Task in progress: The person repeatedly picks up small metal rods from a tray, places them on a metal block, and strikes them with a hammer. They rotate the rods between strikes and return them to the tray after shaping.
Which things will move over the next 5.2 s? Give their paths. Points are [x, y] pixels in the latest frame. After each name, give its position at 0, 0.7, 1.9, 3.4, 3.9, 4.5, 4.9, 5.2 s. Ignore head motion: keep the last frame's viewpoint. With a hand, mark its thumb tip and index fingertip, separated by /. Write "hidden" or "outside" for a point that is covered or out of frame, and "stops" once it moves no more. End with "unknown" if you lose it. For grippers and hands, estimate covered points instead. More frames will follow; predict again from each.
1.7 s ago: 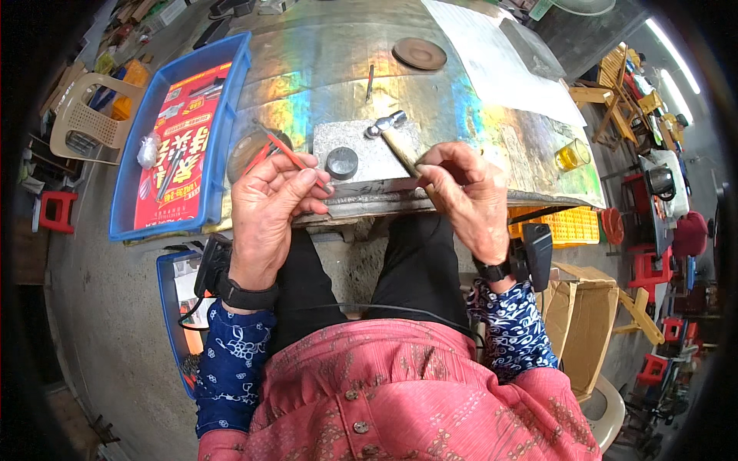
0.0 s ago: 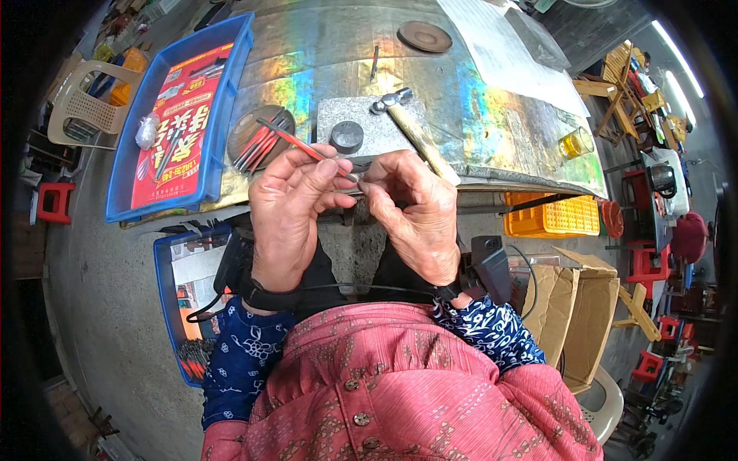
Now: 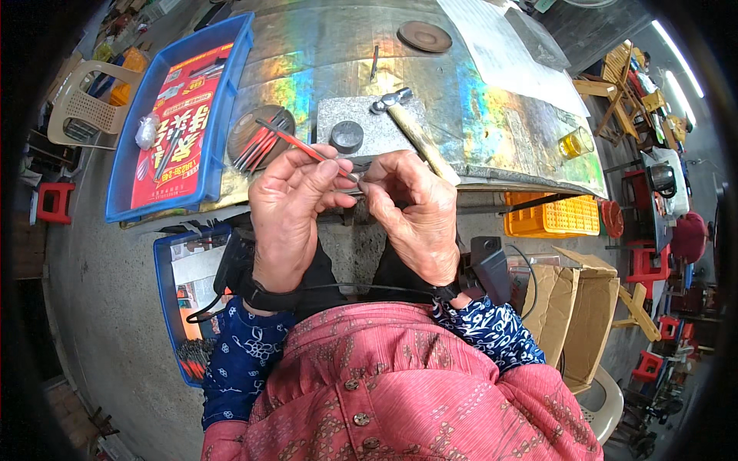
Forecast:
ball-peen hammer with wooden handle: [415, 136] [415, 136] [417, 126] [420, 93] [435, 122] [415, 130] stops
thin metal rod with red grip: [304, 149] [299, 142] [341, 121] [352, 115] [283, 100] [256, 134] hidden hidden
left hand: [326, 163]/[332, 149] [321, 153]/[324, 144] [344, 131]/[343, 121] [347, 131]/[345, 120] [303, 112]/[307, 105] [250, 156]/[248, 138] [252, 155]/[253, 154] [247, 151]/[249, 145]
right hand: [369, 191]/[370, 173] [360, 173]/[366, 168] [434, 155]/[439, 127] [463, 149]/[463, 116] [461, 157]/[466, 132] [436, 166]/[434, 131] [431, 170]/[433, 132] [431, 171]/[435, 131]

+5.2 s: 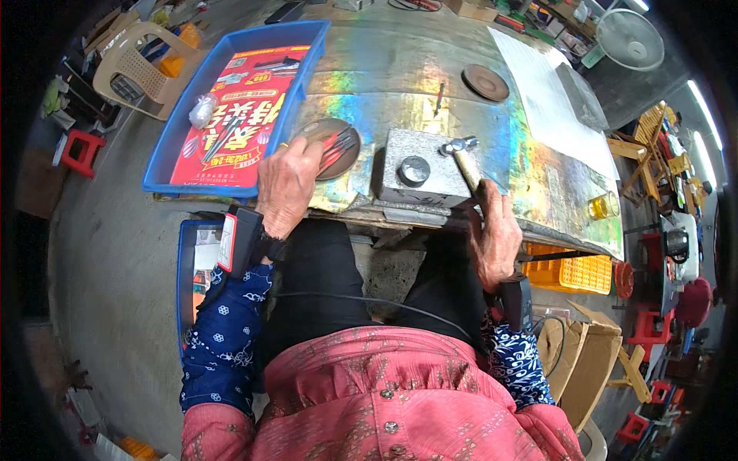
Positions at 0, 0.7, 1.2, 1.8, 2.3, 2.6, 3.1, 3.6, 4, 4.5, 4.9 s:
thin metal rod with red grip: hidden hidden hidden hidden hidden hidden hidden hidden hidden [271, 107] [369, 150]
left hand: [310, 158]/[312, 153] [212, 145]/[210, 143] [218, 148]/[219, 141] [212, 142]/[210, 139] [214, 136]/[208, 134] [207, 134]/[203, 131] [205, 136]/[203, 134] [203, 134]/[202, 134] [197, 118]/[196, 114] [282, 121]/[285, 116] [387, 168]/[392, 157]
right hand: [476, 214]/[487, 179] [479, 212]/[490, 180] [478, 213]/[488, 180] [486, 203]/[498, 181] [508, 152]/[512, 146] [501, 133]/[504, 125] [502, 119]/[500, 116] [500, 123]/[504, 122] [520, 147]/[523, 147] [515, 170]/[515, 165] [460, 212]/[453, 204]

